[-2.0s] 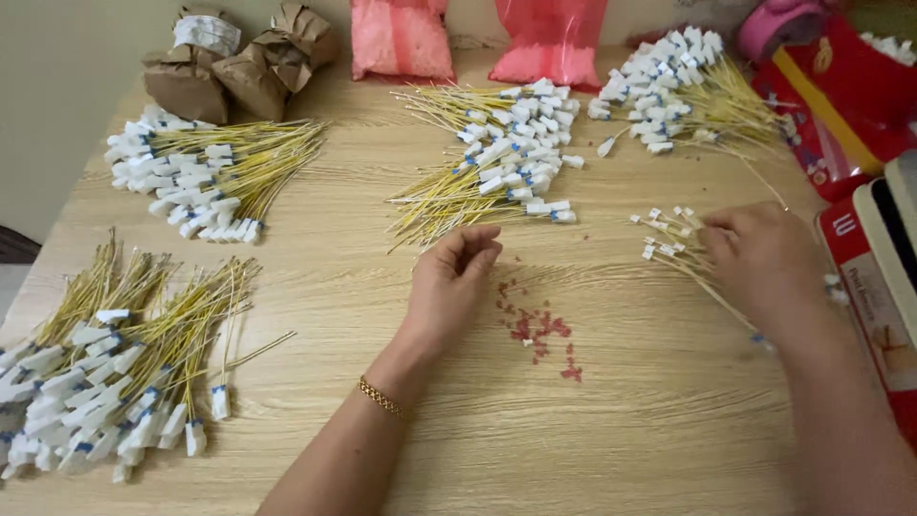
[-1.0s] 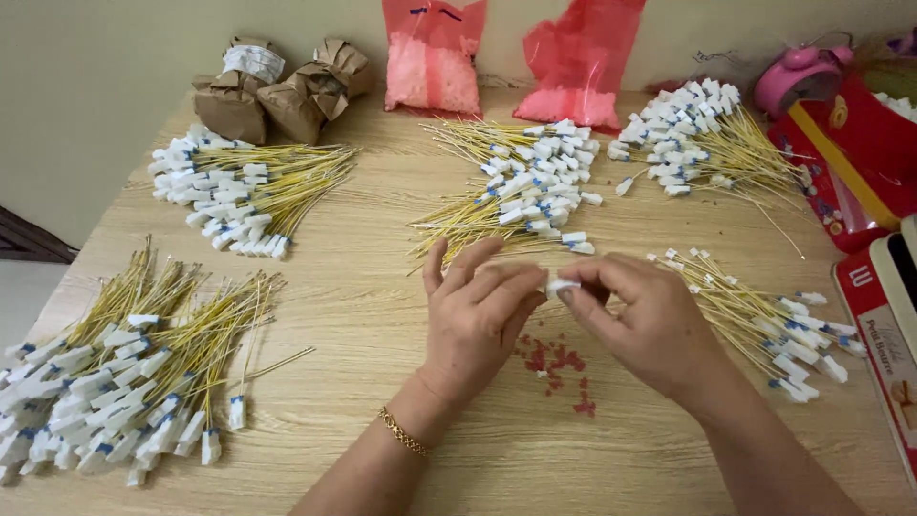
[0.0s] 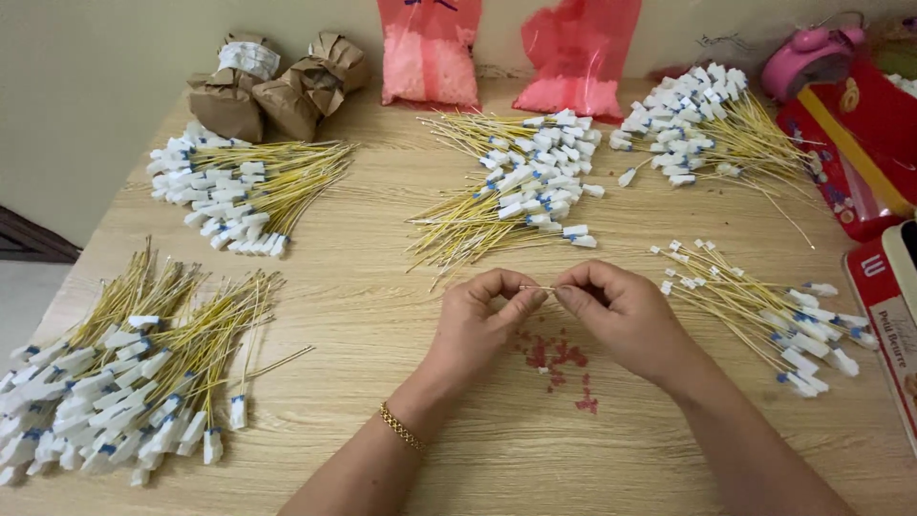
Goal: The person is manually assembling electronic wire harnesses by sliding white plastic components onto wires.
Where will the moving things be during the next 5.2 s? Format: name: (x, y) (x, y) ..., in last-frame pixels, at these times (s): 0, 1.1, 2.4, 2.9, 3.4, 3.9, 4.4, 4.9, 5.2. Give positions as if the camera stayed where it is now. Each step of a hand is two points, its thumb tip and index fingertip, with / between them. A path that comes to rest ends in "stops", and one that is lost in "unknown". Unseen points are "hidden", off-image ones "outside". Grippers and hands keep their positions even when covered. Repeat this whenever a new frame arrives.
tiny white plastic housing: (543, 370) (543, 370) hidden (542, 298) stops
left hand: (546, 298)/(542, 295) (543, 296)/(541, 296) (547, 348)/(545, 336) (541, 303)/(543, 295) (537, 300)/(543, 301) (535, 294)/(544, 298) (528, 286)/(536, 278) (528, 288)/(535, 287) (527, 284)/(536, 291)
right hand: (564, 297)/(556, 298) (567, 291)/(561, 291) (574, 295)/(571, 304) (567, 307)/(562, 312) (565, 307)/(560, 314) (566, 305)/(563, 311) (568, 310)/(567, 314) stops

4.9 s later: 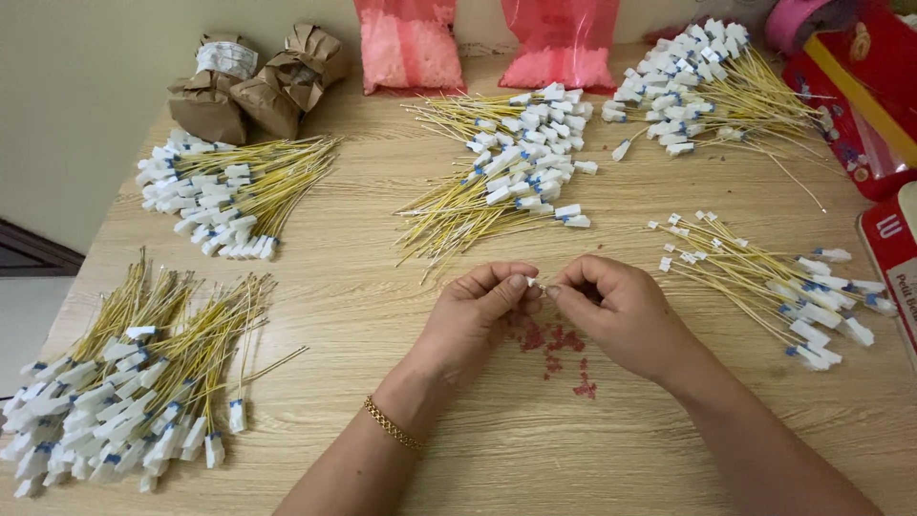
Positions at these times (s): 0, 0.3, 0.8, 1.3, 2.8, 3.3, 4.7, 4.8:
left hand: (519, 274)/(527, 272) (517, 270)/(528, 277) (523, 272)/(530, 283) (530, 276)/(533, 291) (556, 320)/(535, 261) (559, 318)/(538, 262) (537, 327)/(554, 263) (532, 333)/(557, 262)
right hand: (559, 298)/(558, 306) (555, 298)/(558, 306) (559, 299)/(562, 308) (553, 301)/(552, 309) (577, 158)/(581, 135) (609, 167)/(596, 140) (599, 295)/(570, 265) (586, 310)/(558, 284)

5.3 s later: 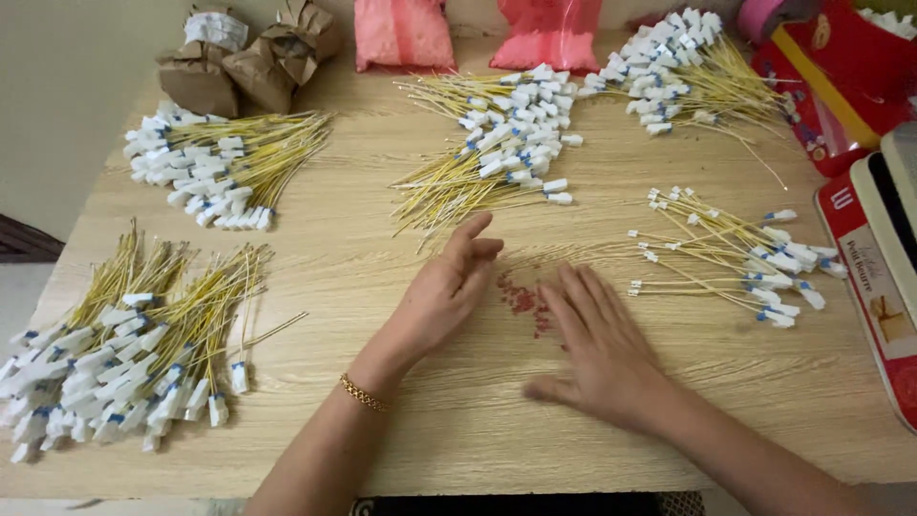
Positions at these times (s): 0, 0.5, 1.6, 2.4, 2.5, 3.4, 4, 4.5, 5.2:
pile of tiny red pieces: (526, 302) (498, 276) (614, 124) (616, 157) stops
small bunch of yellow wires with white parts on both ends: (731, 258) (731, 258) (731, 258) (731, 258) (731, 258) (724, 247) (715, 266) (743, 301) (677, 297)
left hand: (483, 273)/(489, 213) (460, 254)/(453, 206) (473, 271)/(471, 230) (473, 272)/(474, 234) (471, 276)/(474, 237) (479, 279)/(480, 240) (455, 282)/(457, 247) (491, 277)/(496, 247) (437, 355)/(449, 316)
right hand: (523, 395)/(544, 288) (486, 291)/(495, 294) (603, 131)/(596, 130) (565, 214)/(572, 173) (574, 183)/(585, 146) (656, 218)/(697, 192) (661, 268)/(661, 242) (677, 288)/(679, 248) (584, 365)/(588, 348)

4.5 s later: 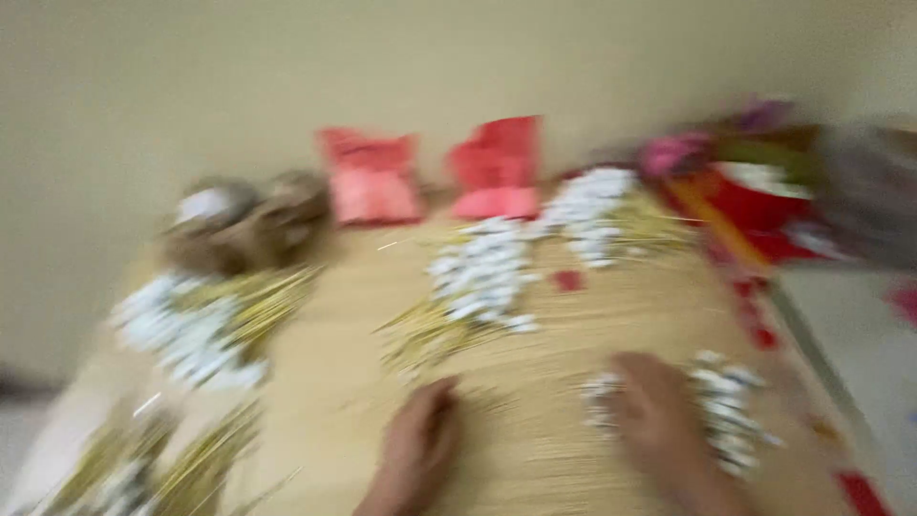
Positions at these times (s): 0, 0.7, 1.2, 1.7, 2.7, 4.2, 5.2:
red plastic bag, partly filled: (496, 171) (496, 171) (496, 171) (471, 173) (409, 356) (365, 403) (323, 388)
small bunch of yellow wires with white parts on both ends: (676, 407) (654, 407) stops
left hand: (453, 416)/(454, 385) outside/(416, 476) (426, 419)/(432, 392) (444, 401)/(427, 363) (351, 391)/(368, 380) (269, 423)/(310, 405) (234, 427)/(268, 387)
right hand: (620, 403)/(614, 364) (554, 489)/(554, 470) (506, 214)/(521, 193) (494, 164)/(494, 169) (467, 384)/(423, 360) (424, 410)/(417, 374) (359, 385)/(356, 353)

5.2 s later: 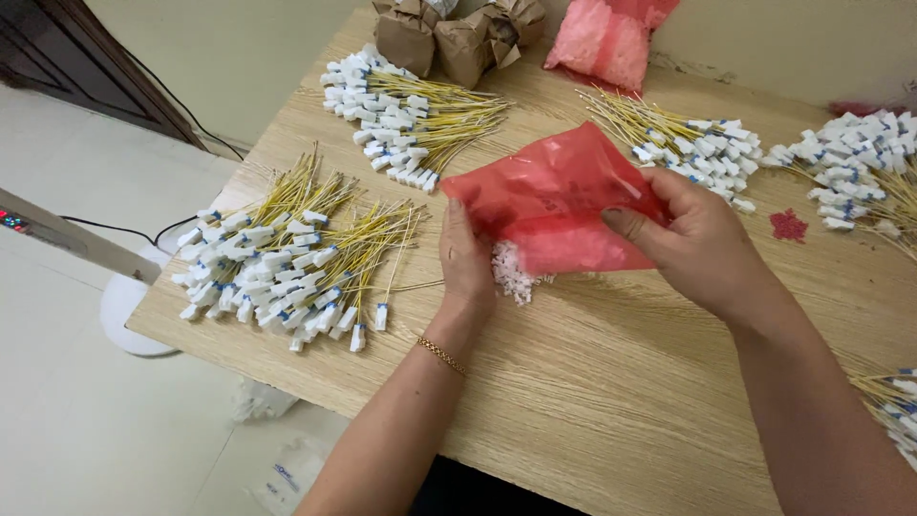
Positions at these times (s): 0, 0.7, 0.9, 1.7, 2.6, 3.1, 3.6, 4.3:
red plastic bag, partly filled: (559, 204) (556, 195) (561, 188) (651, 221) (690, 193) (714, 182) (836, 49) (815, 66)
left hand: (454, 204)/(482, 187) (457, 208)/(485, 196) (458, 209)/(478, 190) (554, 203)/(563, 183) (663, 170)/(670, 140) (721, 167)/(739, 114) (576, 206)/(569, 165) (594, 244)/(610, 215)
right hand: (610, 214)/(607, 185) (604, 207)/(602, 186) (618, 203)/(615, 185) (689, 250)/(684, 235) (684, 229)/(635, 219) (703, 185)/(713, 152) (816, 65)/(871, 56) (720, 213)/(710, 199)

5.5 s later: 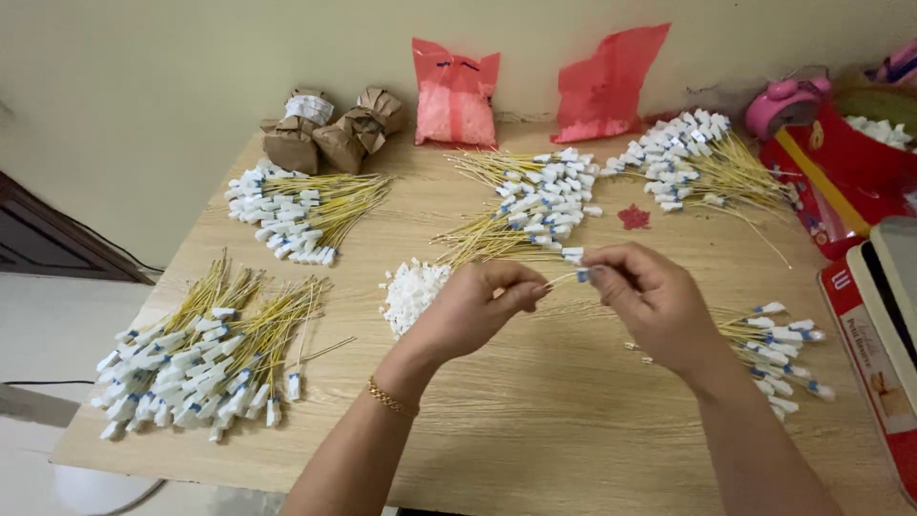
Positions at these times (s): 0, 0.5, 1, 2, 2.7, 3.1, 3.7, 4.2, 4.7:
yellow wire with white and blue connector: (559, 280) (522, 298) (516, 291) (534, 278) (509, 296) (513, 295) (526, 294) stops
left hand: (536, 296)/(548, 293) (502, 297)/(511, 305) (501, 297)/(503, 290) (468, 284)/(475, 289) (500, 299)/(502, 297) (502, 298)/(505, 294) (449, 267)/(447, 258) (471, 262)/(471, 266) (505, 295)/(503, 292)
right hand: (597, 274)/(584, 265) (529, 295)/(525, 285) (521, 300)/(518, 298) (578, 293)/(580, 253) (512, 304)/(507, 297) (517, 296)/(513, 298) (533, 296)/(531, 305) (536, 300)/(532, 304) (539, 304)/(534, 311)

